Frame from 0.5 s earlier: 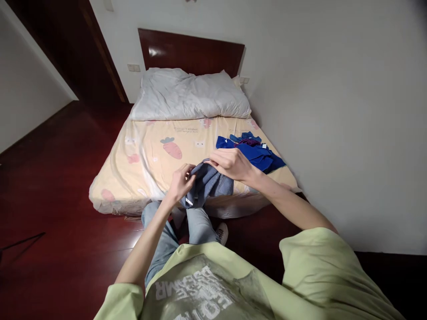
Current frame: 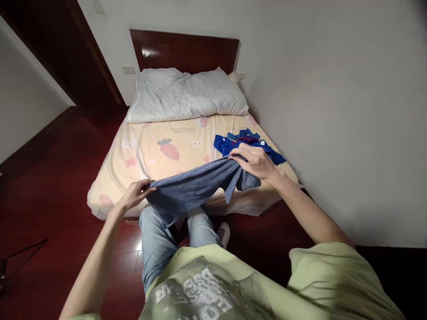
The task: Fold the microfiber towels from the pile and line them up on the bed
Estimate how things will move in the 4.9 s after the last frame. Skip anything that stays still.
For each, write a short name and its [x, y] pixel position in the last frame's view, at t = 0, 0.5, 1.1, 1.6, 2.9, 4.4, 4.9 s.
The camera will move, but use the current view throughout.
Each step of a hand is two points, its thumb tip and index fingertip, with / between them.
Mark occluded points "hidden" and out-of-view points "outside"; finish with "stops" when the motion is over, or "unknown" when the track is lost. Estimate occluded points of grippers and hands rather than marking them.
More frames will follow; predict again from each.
gray-blue microfiber towel: [197, 185] [171, 180] [162, 186] [164, 181] [155, 136] [167, 173] [166, 172]
left hand: [156, 186]/[149, 190] [107, 163]/[109, 163] [77, 167]/[77, 169] [56, 172]/[64, 171] [79, 130]/[76, 129] [159, 177]/[159, 170] [153, 179]/[148, 173]
right hand: [232, 157]/[229, 158] [232, 170]/[225, 169] [236, 165]/[233, 167] [241, 159]/[237, 158] [219, 123]/[221, 124] [172, 177]/[172, 170] [191, 174]/[193, 168]

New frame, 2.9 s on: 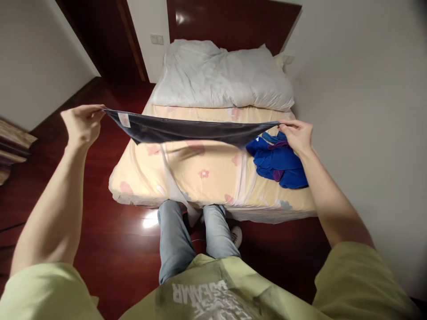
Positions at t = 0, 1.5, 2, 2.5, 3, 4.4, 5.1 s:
gray-blue microfiber towel: [192, 130] [191, 169] stops
left hand: [107, 113]/[104, 110] [183, 173]/[183, 165] [176, 173]/[171, 166] [168, 174]/[161, 166] [168, 174]/[162, 166] [167, 152]/[164, 148] [180, 169]/[178, 162]
right hand: [276, 125]/[278, 126] [197, 175]/[197, 167] [217, 174]/[219, 167] [240, 155]/[238, 156] [230, 151]/[233, 149] [231, 157]/[234, 152] [208, 167]/[210, 160]

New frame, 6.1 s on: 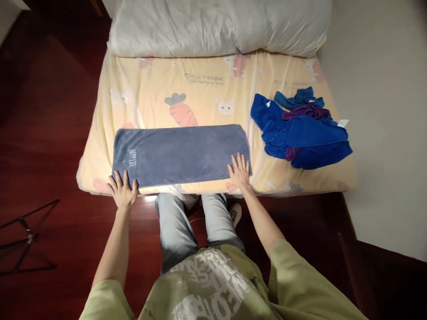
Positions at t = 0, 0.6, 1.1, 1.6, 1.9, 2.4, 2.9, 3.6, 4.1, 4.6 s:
gray-blue microfiber towel: [182, 155] [182, 155] [182, 155] [182, 155] [183, 155] [183, 154] [184, 154] [187, 152] [216, 152] [226, 200]
left hand: [135, 181]/[125, 171] [180, 217]/[181, 203] [174, 187]/[176, 184] [184, 128]/[182, 129] [187, 133]/[183, 135] [188, 128]/[184, 132] [187, 123]/[186, 126] [186, 115]/[186, 118] [139, 69]/[136, 82] [71, 154]/[66, 161]
right hand: [227, 166]/[231, 155] [211, 184]/[210, 179] [188, 183]/[189, 183] [190, 182]/[187, 181] [190, 182]/[186, 181] [190, 181]/[187, 181] [190, 184]/[188, 185] [197, 181]/[194, 184] [304, 144]/[286, 156] [388, 118]/[363, 136]

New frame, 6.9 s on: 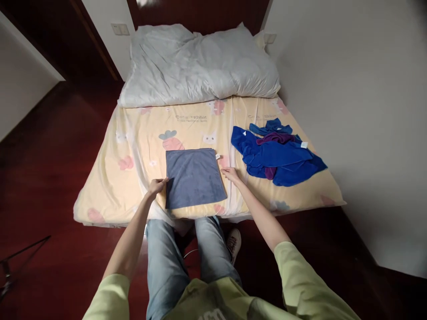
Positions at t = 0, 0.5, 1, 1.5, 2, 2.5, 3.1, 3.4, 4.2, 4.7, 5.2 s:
left hand: [171, 176]/[167, 184] [169, 155]/[168, 157] [167, 150]/[166, 150] [189, 159]/[188, 151] [190, 164]/[188, 155] [180, 188]/[178, 177] [184, 202]/[181, 188] [175, 206]/[177, 193] [167, 206]/[174, 197] [166, 202]/[169, 197] [167, 197]/[166, 196]
right hand: [219, 170]/[221, 172] [211, 149]/[210, 150] [210, 146]/[210, 147] [193, 158]/[194, 151] [195, 161]/[196, 152] [210, 181]/[211, 171] [213, 193]/[213, 181] [219, 201]/[215, 188] [229, 197]/[218, 193] [228, 194]/[222, 192] [225, 190]/[226, 193]

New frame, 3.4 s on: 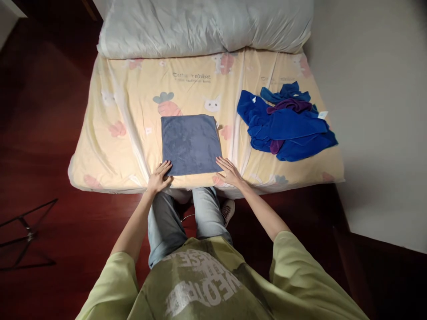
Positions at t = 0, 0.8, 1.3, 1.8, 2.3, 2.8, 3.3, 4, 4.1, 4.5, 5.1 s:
left hand: [172, 176]/[173, 164] [163, 176]/[171, 168] [162, 173]/[165, 168] [163, 168]/[162, 167] [164, 169]/[163, 170] [175, 177]/[175, 168] [169, 173]/[172, 164] [166, 169]/[166, 165] [166, 168]/[165, 166] [168, 169]/[167, 165] [174, 174]/[172, 162]
right hand: [217, 173]/[214, 161] [227, 170]/[216, 165] [226, 167]/[220, 164] [224, 162]/[224, 166] [224, 162]/[223, 164] [219, 171]/[218, 162] [223, 166]/[218, 157] [225, 165]/[224, 160] [225, 164]/[225, 160] [226, 164]/[224, 161] [219, 169]/[217, 159]

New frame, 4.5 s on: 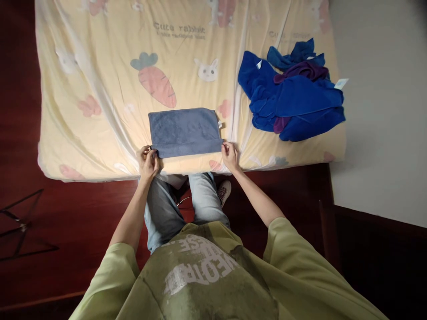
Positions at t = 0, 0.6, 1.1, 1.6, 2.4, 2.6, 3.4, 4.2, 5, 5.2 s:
gray-blue microfiber towel: [185, 132] [185, 133] [185, 132] [185, 148] [183, 148] [183, 149] [183, 149] [184, 157] [181, 148] [181, 147]
left hand: [157, 155]/[155, 150] [164, 160]/[161, 147] [157, 157]/[160, 144] [153, 175]/[156, 162] [149, 161]/[150, 160] [151, 162]/[152, 162] [162, 171]/[161, 158] [153, 179]/[159, 165] [147, 154]/[143, 149] [147, 152]/[143, 149]
right hand: [223, 146]/[222, 143] [216, 153]/[213, 141] [219, 149]/[212, 138] [221, 160]/[213, 151] [216, 146]/[216, 147] [216, 146]/[216, 146] [215, 155]/[208, 147] [220, 161]/[210, 153] [211, 140]/[213, 137] [211, 140]/[213, 136]

